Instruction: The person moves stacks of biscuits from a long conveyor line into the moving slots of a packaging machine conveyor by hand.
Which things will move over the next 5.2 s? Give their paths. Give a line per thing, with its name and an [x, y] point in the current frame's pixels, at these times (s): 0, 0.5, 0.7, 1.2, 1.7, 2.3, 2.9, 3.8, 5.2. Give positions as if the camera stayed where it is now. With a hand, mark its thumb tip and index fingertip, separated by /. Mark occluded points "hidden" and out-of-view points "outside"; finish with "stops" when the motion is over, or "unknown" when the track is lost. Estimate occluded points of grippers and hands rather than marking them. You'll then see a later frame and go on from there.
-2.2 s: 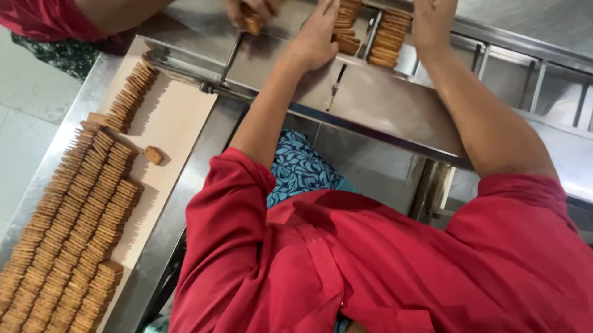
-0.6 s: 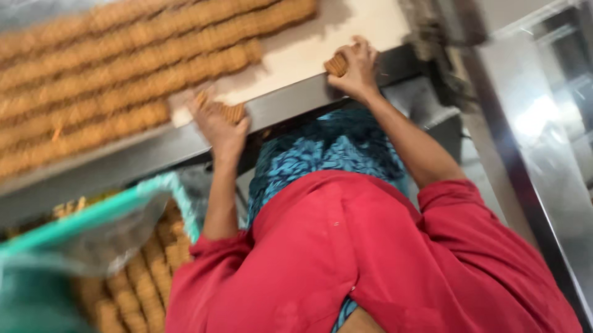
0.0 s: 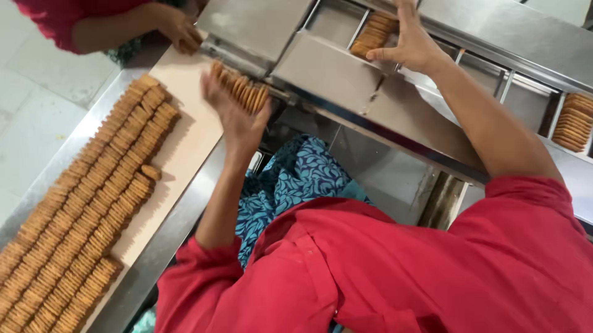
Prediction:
stack of biscuits: [241, 88] [373, 51] [373, 51] hidden hidden hidden hidden hidden hidden
stack of biscuits: [374, 35] [427, 62] [427, 62] hidden hidden hidden hidden hidden hidden
stack of biscuits: hidden hidden hidden [120, 216] [132, 202] [234, 109] [402, 43] hidden hidden
stack of biscuits: hidden hidden hidden [116, 144] [144, 155] [401, 47] [457, 53] hidden hidden
stack of biscuits: hidden hidden hidden hidden hidden hidden hidden [136, 255] [351, 42]
stack of biscuits: hidden hidden hidden hidden hidden hidden hidden [162, 154] [400, 56]
left hand: [270, 103]/[215, 71] [305, 87]/[293, 46] [180, 142]/[148, 138] [165, 197]/[118, 205] [180, 193]/[136, 183] [258, 119]/[200, 91] [294, 110]/[283, 76] [162, 241]/[121, 249] [335, 73]/[323, 27]

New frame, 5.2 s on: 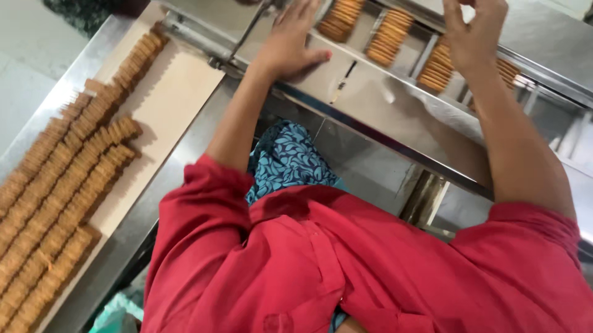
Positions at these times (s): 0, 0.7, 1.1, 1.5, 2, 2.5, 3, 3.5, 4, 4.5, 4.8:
stack of biscuits: hidden [56, 230] [76, 228] [98, 218] [281, 37] [360, 53] hidden hidden hidden hidden hidden
stack of biscuits: hidden [120, 132] [91, 174] [104, 150] [382, 49] [382, 49] hidden hidden hidden hidden hidden
stack of biscuits: hidden hidden hidden hidden hidden hidden [96, 177] [111, 175] [138, 171] [197, 104] [335, 68]
stack of biscuits: hidden hidden hidden hidden hidden hidden [135, 107] [143, 106] [167, 116] [371, 21] [392, 66]
left hand: [323, 47]/outside [100, 198]/[46, 218] [114, 216]/[67, 223] [135, 206]/[90, 204] [306, 68]/[295, 23] [281, 99]/[279, 64] [148, 145]/[94, 148] [142, 170]/[98, 164] [164, 169]/[114, 153] [228, 115]/[170, 84] [342, 87]/[336, 68]

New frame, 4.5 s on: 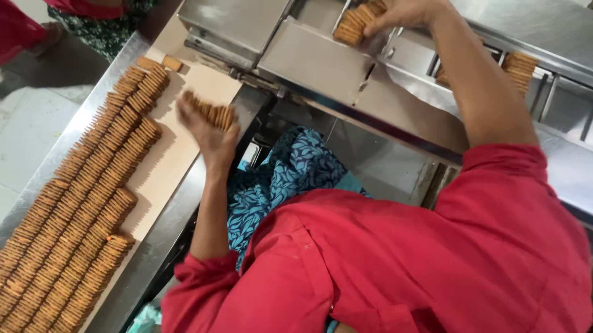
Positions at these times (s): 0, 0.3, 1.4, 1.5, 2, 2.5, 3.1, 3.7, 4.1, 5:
stack of biscuits: [209, 111] [331, 67] hidden hidden hidden hidden hidden hidden hidden hidden
stack of biscuits: [359, 22] [383, 59] hidden hidden hidden hidden hidden hidden hidden hidden
stack of biscuits: hidden hidden [72, 261] [83, 254] [92, 231] [99, 225] [94, 210] [348, 88] hidden hidden
stack of biscuits: hidden hidden [113, 140] [112, 142] [147, 135] [160, 146] [342, 78] [383, 105] hidden hidden
few loose biscuits: hidden hidden hidden hidden hidden hidden [111, 246] [111, 246] [111, 246] [115, 207]
left hand: [237, 120]/[184, 95] [339, 84]/[332, 68] [93, 239]/[37, 275] [108, 241]/[53, 264] [118, 223]/[76, 229] [125, 223]/[92, 221] [113, 199]/[78, 199] [347, 116]/[355, 69] [224, 186]/[219, 173] [109, 195]/[86, 186]
right hand: [373, 32]/[375, 15] outside [138, 151]/[111, 139] [126, 152]/[99, 137] [155, 148]/[142, 133] [169, 162]/[154, 143] [344, 101]/[329, 56] [356, 22]/[355, 11] unknown

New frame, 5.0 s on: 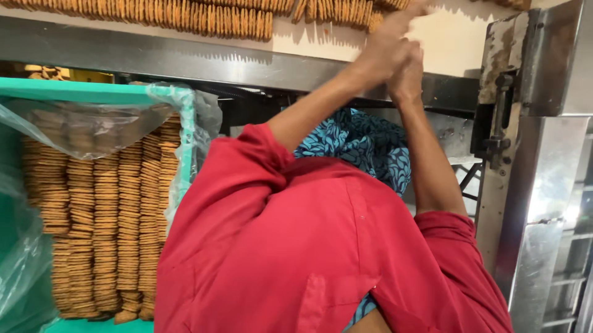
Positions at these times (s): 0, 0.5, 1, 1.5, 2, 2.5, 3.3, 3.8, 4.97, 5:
few loose biscuits: [384, 50] [388, 32] hidden hidden hidden hidden hidden hidden hidden hidden
stack of biscuits: [248, 23] [266, 40] [284, 74] [303, 95] outside outside hidden hidden hidden hidden
stack of biscuits: hidden [366, 28] [355, 43] [520, 125] outside outside hidden hidden hidden hidden
stack of biscuits: hidden hidden hidden hidden hidden hidden [349, 43] [364, 79] outside outside
stack of biscuits: hidden hidden hidden hidden hidden hidden [445, 13] [473, 90] outside outside
left hand: [409, 43]/[414, 9] [291, 53]/[246, 19] [300, 94]/[284, 50] [322, 114]/[309, 77] [591, 195]/outside [567, 202]/outside [358, 65]/[345, 22] [357, 98]/[358, 54] [576, 257]/outside [566, 246]/outside
right hand: [382, 56]/[393, 43] [379, 42]/[394, 31] [344, 57]/[360, 33] [484, 147]/[519, 120] outside outside [406, 40]/[437, 2] [421, 88]/[438, 68] unknown

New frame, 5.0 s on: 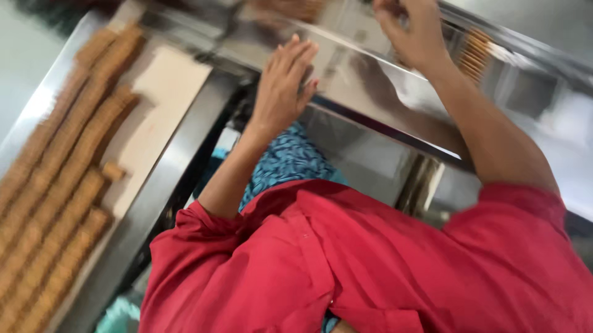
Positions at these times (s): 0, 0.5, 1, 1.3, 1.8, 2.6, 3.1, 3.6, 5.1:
stack of biscuits: hidden [74, 242] [83, 248] [93, 225] [193, 90] [350, 83] hidden hidden hidden
stack of biscuits: hidden [111, 116] [127, 141] [138, 136] [335, 24] [396, 110] hidden hidden hidden
stack of biscuits: hidden hidden hidden hidden hidden [65, 276] [14, 273] [69, 273] [371, 50]
stack of biscuits: hidden hidden hidden hidden hidden hidden [88, 169] [122, 176] [437, 57]
left hand: [315, 89]/[314, 47] [111, 193]/[62, 219] [120, 232]/[74, 237] [123, 212]/[83, 206] [233, 98]/[168, 61] [244, 182]/[235, 161] [70, 221]/[9, 256] [114, 246]/[68, 258] [293, 91]/[267, 46]
right hand: [364, 28]/[364, 23] [160, 133]/[140, 115] [142, 149]/[125, 128] [164, 146]/[145, 124] [347, 23]/outside [214, 143]/[203, 137] [119, 173]/[98, 153] [134, 182]/[120, 164] [363, 6]/outside

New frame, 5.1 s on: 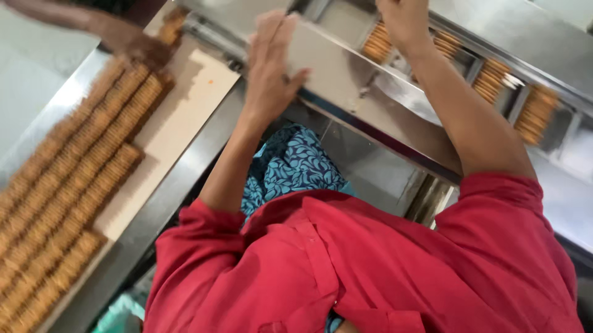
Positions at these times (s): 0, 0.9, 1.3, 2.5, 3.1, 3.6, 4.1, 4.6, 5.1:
stack of biscuits: hidden [149, 158] [152, 156] [407, 32] hidden hidden hidden hidden hidden
stack of biscuits: hidden [158, 88] [193, 91] [452, 61] hidden hidden hidden hidden hidden
stack of biscuits: hidden hidden hidden hidden [137, 190] [139, 213] [159, 213] [338, 71] [451, 62]
stack of biscuits: hidden hidden hidden hidden hidden [168, 113] [228, 128] [474, 50] [514, 82]
left hand: [304, 74]/[284, 28] [174, 165]/[133, 147] [183, 163]/[136, 144] [406, 60]/[412, 2] [176, 157]/[127, 159] [167, 205]/[120, 205] [183, 208]/[140, 199] [356, 92]/[320, 37] [384, 97]/[387, 53]
right hand: outside [156, 108]/[145, 86] [189, 117]/[178, 84] [524, 94]/[539, 84] [251, 140]/[239, 125] [183, 125]/[170, 97] [237, 144]/[223, 123] [477, 59]/[506, 23] [454, 42]/[458, 38]

